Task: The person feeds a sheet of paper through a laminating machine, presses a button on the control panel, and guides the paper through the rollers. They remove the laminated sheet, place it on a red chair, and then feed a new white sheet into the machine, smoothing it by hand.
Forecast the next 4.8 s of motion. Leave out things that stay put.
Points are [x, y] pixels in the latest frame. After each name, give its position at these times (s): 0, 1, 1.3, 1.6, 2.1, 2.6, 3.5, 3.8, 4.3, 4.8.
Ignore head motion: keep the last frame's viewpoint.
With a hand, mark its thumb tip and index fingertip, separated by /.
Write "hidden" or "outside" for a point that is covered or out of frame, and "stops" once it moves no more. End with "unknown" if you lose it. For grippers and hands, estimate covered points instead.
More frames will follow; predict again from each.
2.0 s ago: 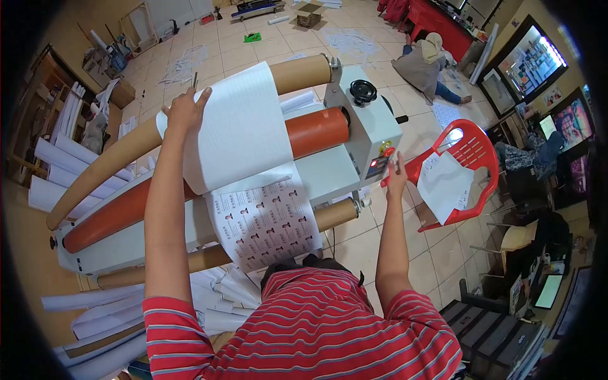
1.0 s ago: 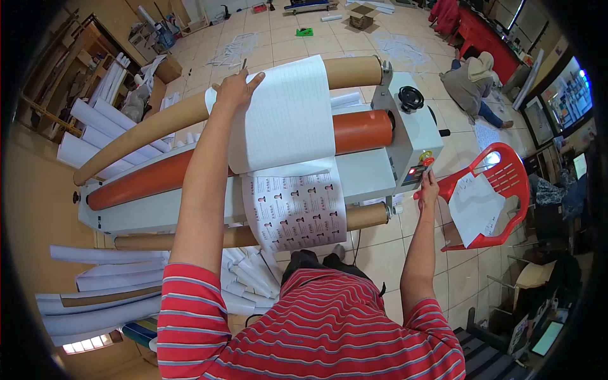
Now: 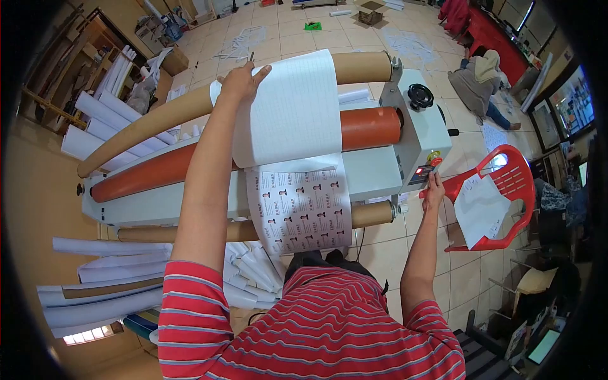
white film sheet with grid backing: [287, 111] [286, 111] [288, 111] [288, 113] [285, 115] [272, 108] [266, 99] [271, 95] [263, 97] [281, 91]
left hand: [270, 68]/[252, 68] [269, 65]/[253, 68] [270, 65]/[253, 67] [268, 64]/[252, 68] [268, 65]/[251, 68] [259, 62]/[250, 67] [231, 91]/[238, 72] [233, 88]/[235, 67] [243, 86]/[236, 69] [273, 81]/[264, 66]
right hand: [431, 173]/[434, 168] [319, 198]/[316, 186] [275, 179]/[270, 168] [275, 182]/[274, 176] [281, 193]/[276, 183] [271, 117]/[270, 115] [248, 71]/[256, 59] [245, 67]/[258, 56] [280, 82]/[276, 63] [332, 151]/[331, 134]

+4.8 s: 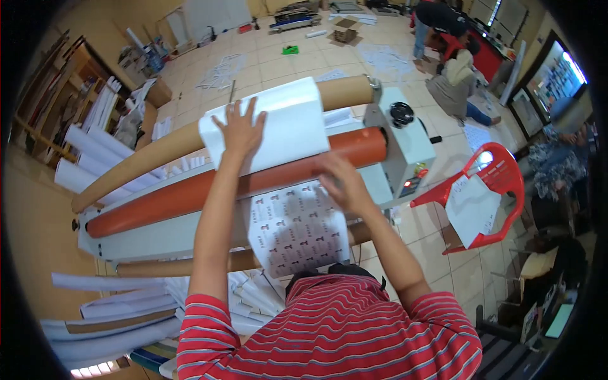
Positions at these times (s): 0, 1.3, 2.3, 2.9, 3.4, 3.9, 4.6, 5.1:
white film sheet with grid backing: [271, 123] [270, 128] [269, 129] [265, 133] [264, 135] stops
left hand: [263, 115]/[252, 99] [263, 109]/[250, 98] [263, 108]/[250, 98] [260, 110]/[248, 99] [262, 111]/[250, 98] [263, 108]/[251, 96] [223, 124]/[218, 113] [223, 115]/[220, 109]
right hand: [325, 178]/[323, 162] [420, 180]/[421, 175] [420, 181]/[422, 175] [422, 181]/[424, 176] [333, 148]/[329, 134] [287, 108]/[287, 94] [289, 99]/[288, 90] [284, 111]/[283, 101]

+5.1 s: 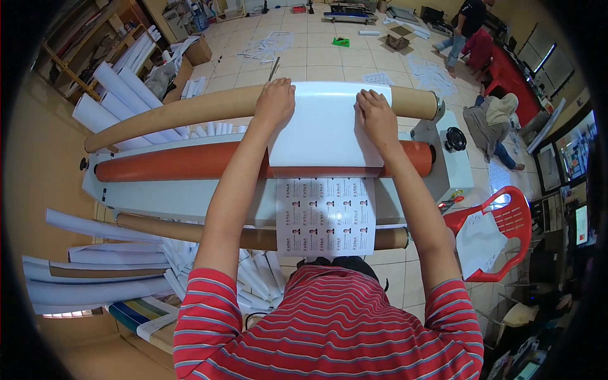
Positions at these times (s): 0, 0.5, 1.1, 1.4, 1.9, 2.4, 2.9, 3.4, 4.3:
white film sheet with grid backing: [328, 122] [328, 122] [328, 122] [328, 121] [330, 121] [329, 122] [329, 119] [331, 119] [302, 97]
left hand: [292, 87]/[288, 81] [299, 93]/[294, 81] [307, 91]/[301, 81] [309, 84]/[303, 82] [325, 103]/[320, 85] [335, 108]/[327, 89] [331, 94]/[327, 79] [327, 104]/[323, 89] [284, 112]/[290, 103]
right hand: [359, 103]/[359, 93] [359, 95]/[359, 86] [356, 90]/[356, 83] [354, 106]/[356, 94] [351, 98]/[355, 87] [348, 91]/[353, 79] [344, 108]/[348, 92] [344, 99]/[349, 85] [360, 98]/[357, 81]

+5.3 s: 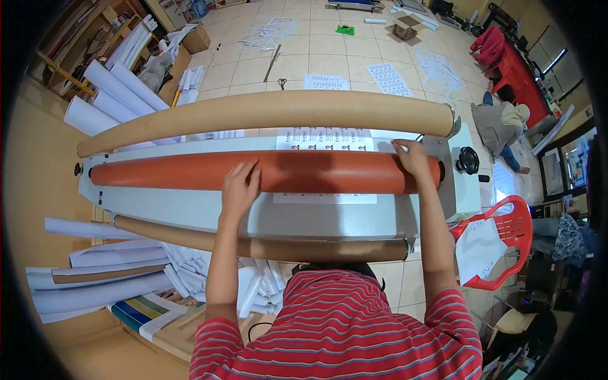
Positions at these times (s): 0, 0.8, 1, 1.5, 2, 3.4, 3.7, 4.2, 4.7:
printed sheet of business cards: [324, 144] [319, 148] [318, 148] [322, 147] [320, 145] [314, 212] [310, 214] [306, 238] [319, 219]
left hand: [256, 171]/[254, 162] [265, 114]/[259, 109] [268, 116]/[261, 111] [264, 110]/[255, 105] [258, 105]/[248, 100] [271, 250]/[255, 227] [268, 261]/[252, 240] [244, 266]/[237, 244] [239, 271]/[241, 262]
right hand: [395, 144]/[396, 142] [370, 118]/[371, 109] [371, 117]/[372, 109] [372, 111]/[373, 104] [370, 104]/[369, 100] [452, 227]/[453, 222] [442, 232]/[447, 227] [368, 226]/[367, 212] [366, 254]/[366, 243]

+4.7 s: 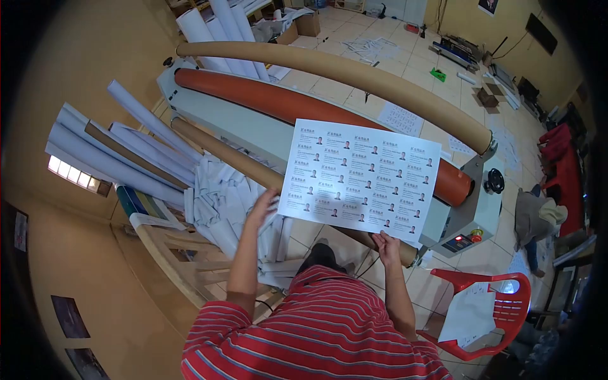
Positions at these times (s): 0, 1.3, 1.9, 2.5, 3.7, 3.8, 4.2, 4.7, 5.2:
printed sheet of business cards: [360, 179] [319, 209] [302, 214] [316, 215] [352, 180] [353, 179] [354, 179] [360, 166] [359, 166]
left hand: [271, 187]/[274, 187] [250, 176]/[253, 169] [236, 205]/[236, 197] [251, 222]/[249, 214] [309, 215]/[304, 212] [309, 214]/[305, 210] [301, 219]/[297, 216] [363, 200]/[359, 173] [366, 199]/[361, 172]
right hand: [383, 231]/[386, 224] [408, 175]/[418, 164] [491, 169]/[502, 178] [492, 146]/[498, 164] [491, 184]/[504, 183] [495, 191]/[503, 177] [494, 191]/[496, 164] stops

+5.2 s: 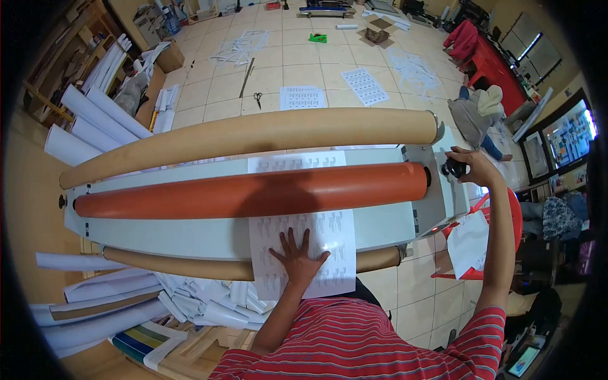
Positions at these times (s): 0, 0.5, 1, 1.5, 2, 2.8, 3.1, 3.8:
printed sheet of business cards: [301, 226] [313, 232] [357, 270] [366, 249] [350, 249] [291, 261] stops
blank white film sheet: [468, 244] [468, 244] [468, 244] [471, 243] [545, 219] [351, 279] [349, 288] [313, 284]
left hand: [328, 255]/[306, 232] [326, 258]/[308, 232] [366, 274]/[356, 256] [381, 278]/[369, 265] [391, 279]/[387, 268] [280, 308]/[297, 294] [301, 314]/[302, 300] [278, 322]/[276, 314]
right hand: [463, 185]/[447, 153] [506, 220]/[511, 212] [453, 257]/[445, 260] [458, 266]/[455, 268] [534, 235]/[537, 227] [341, 341]/[330, 334] [347, 350]/[342, 339] [358, 316]/[352, 310]

